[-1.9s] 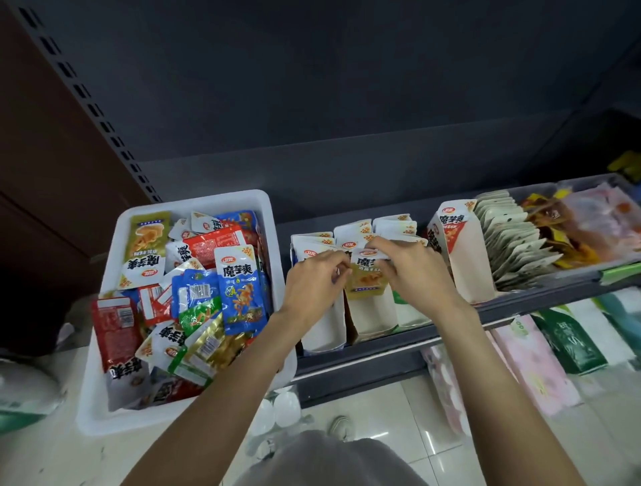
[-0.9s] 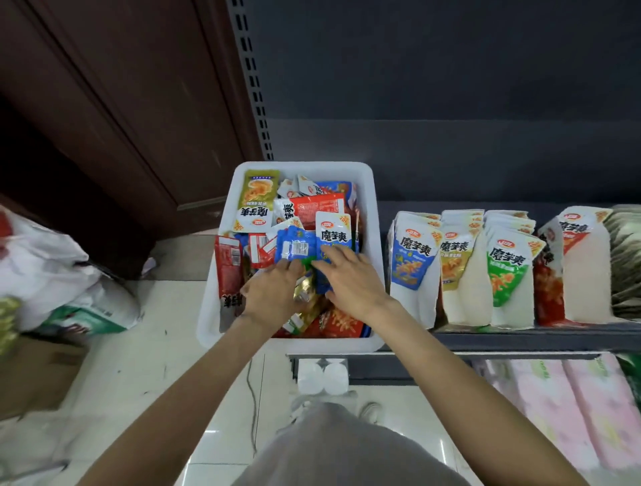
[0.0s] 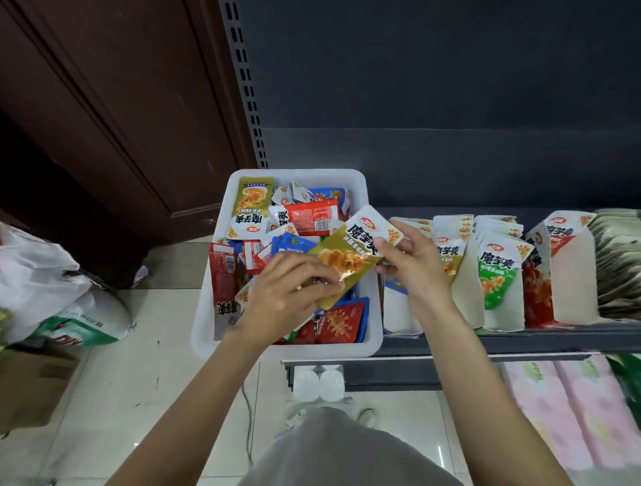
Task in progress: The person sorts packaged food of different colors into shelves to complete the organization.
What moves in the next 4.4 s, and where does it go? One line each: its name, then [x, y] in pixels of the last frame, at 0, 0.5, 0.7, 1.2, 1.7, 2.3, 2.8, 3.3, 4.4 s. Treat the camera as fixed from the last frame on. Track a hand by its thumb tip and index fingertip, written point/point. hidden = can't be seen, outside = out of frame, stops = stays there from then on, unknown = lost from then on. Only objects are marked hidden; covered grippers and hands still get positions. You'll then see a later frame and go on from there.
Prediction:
yellow snack packet: [349, 253] [516, 260] [488, 268] [460, 268] [452, 261] stops
blue snack packet: hidden [319, 294] [319, 294] [319, 294] [319, 294] [315, 271] [315, 252] [426, 251] [415, 267]
left hand: [336, 286]/[340, 277] [458, 257]/[461, 219] [473, 249]/[477, 223] [451, 236]/[451, 226] [313, 291]/[306, 268] [298, 270]/[297, 253] [299, 233]/[306, 229] [401, 261]/[400, 246] [365, 243]/[364, 235]
right hand: [376, 235]/[384, 222] [544, 249]/[551, 238] [506, 256]/[507, 243] [481, 244]/[481, 230] [364, 281]/[358, 274] [336, 278]/[334, 260] [321, 275]/[314, 240] [434, 245]/[447, 233] [434, 251]/[436, 244]

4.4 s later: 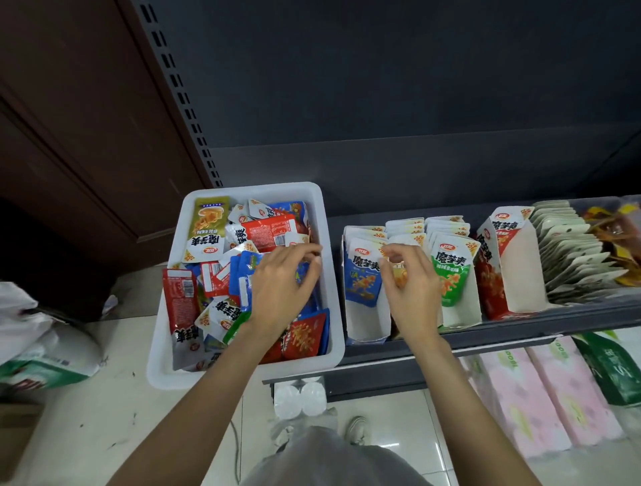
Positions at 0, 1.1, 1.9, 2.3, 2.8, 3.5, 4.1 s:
blue snack packet: hidden [289, 266] [367, 249] [369, 275] stops
red snack packet: [299, 339] [299, 339] [299, 339] [299, 339] [306, 336] [309, 319] [392, 274]
left hand: [316, 256]/[316, 247] [292, 280]/[286, 255] [332, 264]/[336, 244] [346, 266]/[349, 257] [304, 350]/[306, 308] [302, 310]/[298, 306] [376, 264]/[364, 231]
right hand: [384, 257]/[386, 250] [296, 254]/[285, 244] [381, 237]/[388, 235] [379, 271]/[386, 262] [315, 313]/[312, 304] [335, 275]/[333, 273] [419, 300]/[417, 289]

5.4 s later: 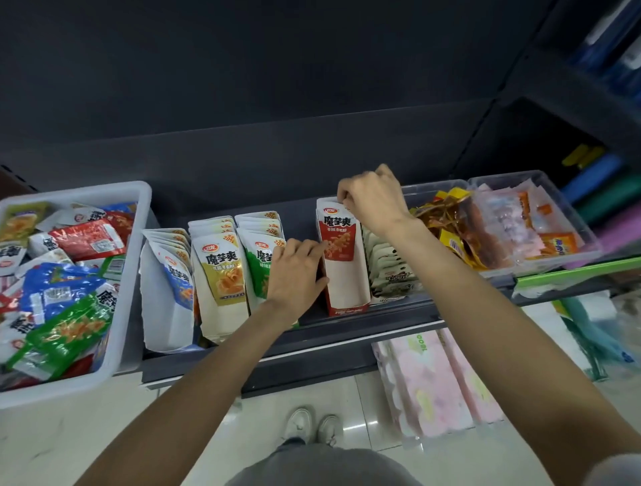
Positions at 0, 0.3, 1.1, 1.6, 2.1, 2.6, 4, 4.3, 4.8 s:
green snack packet: [70, 333] [70, 333] [81, 319] [9, 306] [41, 302] [221, 289] [154, 299] stops
blue snack packet: [60, 299] [60, 299] [60, 299] [60, 299] [60, 299] [60, 299] [4, 319] [37, 306] [89, 305]
left hand: [331, 268]/[325, 231] [301, 250]/[300, 243] [88, 324]/[72, 294] outside [56, 298]/[55, 262] [198, 329]/[212, 312] [9, 317]/[13, 305] [64, 372]/[72, 324] [129, 279]/[134, 262]
right hand: [353, 191]/[343, 194] [321, 222]/[316, 212] [96, 297]/[87, 279] [42, 298]/[65, 262] [119, 294]/[103, 294] [262, 267]/[265, 253] [36, 276]/[90, 248] [96, 275]/[98, 253] [140, 277]/[151, 264]

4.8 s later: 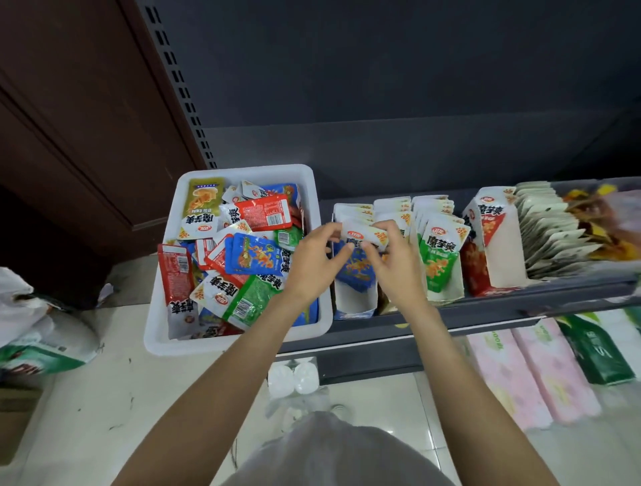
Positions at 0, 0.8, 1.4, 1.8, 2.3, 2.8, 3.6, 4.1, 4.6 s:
blue snack packet: [359, 256] [342, 260] [342, 260] [342, 260] [342, 260] hidden hidden hidden hidden
blue snack packet: [259, 257] [261, 256] [255, 263] [282, 231] [409, 238] [349, 260] stops
blue snack packet: [231, 255] [231, 255] [231, 255] [231, 255] [231, 255] [231, 255] [248, 259] [245, 270] [352, 251]
left hand: [349, 243]/[347, 229] [245, 275]/[239, 257] [237, 261]/[227, 255] [238, 238]/[235, 233] [336, 265]/[326, 239] [335, 267]/[324, 231] [242, 269]/[231, 243] [236, 259]/[236, 258] [312, 262]/[312, 254]
right hand: [363, 241]/[370, 231] [295, 273]/[291, 260] [255, 282]/[245, 241] [318, 234]/[339, 208] [426, 224]/[438, 216] [361, 256]/[360, 246] [271, 273]/[262, 247] [254, 291]/[253, 240] [382, 237]/[384, 230]

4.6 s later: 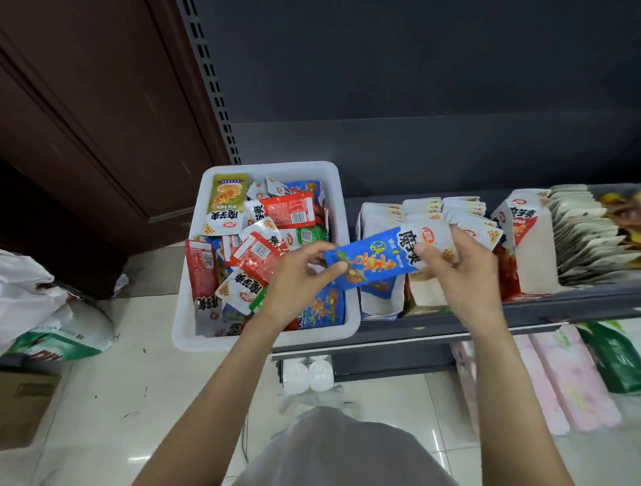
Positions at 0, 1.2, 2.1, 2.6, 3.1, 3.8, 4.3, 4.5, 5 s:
blue snack packet: [389, 253] [386, 268] stops
green snack packet: [260, 299] [291, 285] [421, 250] [497, 255] [480, 262] stops
red snack packet: [257, 258] [257, 258] [257, 258] [257, 258] [257, 258] [278, 273] [301, 248] [341, 253] outside
left hand: [344, 263]/[344, 255] [287, 291]/[278, 267] [386, 295]/[396, 267] [464, 267]/[459, 236] [424, 243]/[421, 241] [281, 293]/[284, 247] [297, 239]/[298, 233] [344, 242]/[348, 238] [521, 259]/[527, 244]
right hand: [418, 240]/[419, 232] [303, 276]/[293, 259] [447, 249]/[462, 231] [541, 242]/[538, 225] [492, 244]/[488, 232] [290, 289]/[293, 258] [327, 242]/[331, 224] [367, 247]/[373, 232] outside

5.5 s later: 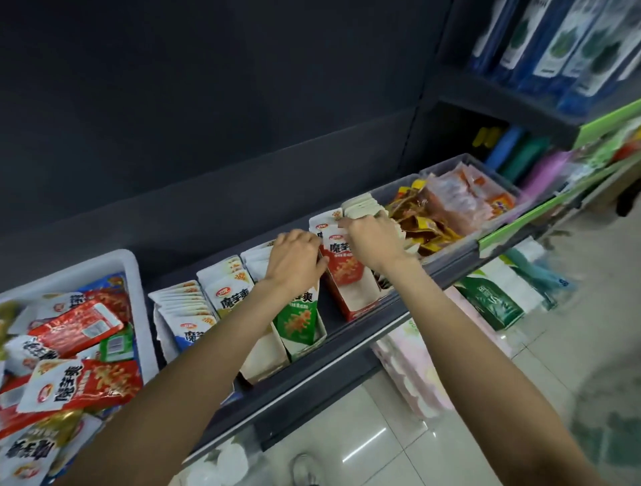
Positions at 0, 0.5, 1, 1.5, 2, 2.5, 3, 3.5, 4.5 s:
red snack packet: [343, 257] [329, 243] [329, 243] [329, 243] [329, 243] [329, 243] hidden hidden hidden
red snack packet: [82, 384] [82, 384] [84, 387] [65, 378] [63, 379] [166, 372] [351, 252] [337, 248] [313, 260]
red snack packet: [14, 409] [14, 409] [14, 409] [14, 409] [14, 409] [14, 409] [14, 409] [14, 409] [45, 395]
left hand: [328, 252]/[320, 237] [275, 240]/[281, 240] [76, 418]/[64, 388] [28, 408]/outside [20, 405]/outside [135, 356]/[144, 336] [337, 241]/[334, 238] [323, 227]/[322, 226] [69, 419]/[51, 382]
right hand: [355, 228]/[341, 217] [327, 237]/[319, 226] [102, 397]/[94, 387] [73, 393]/[70, 356] [24, 423]/[57, 350] [167, 362]/[159, 350] [373, 240]/[375, 236] [354, 233]/[350, 226] [84, 400]/[68, 375]

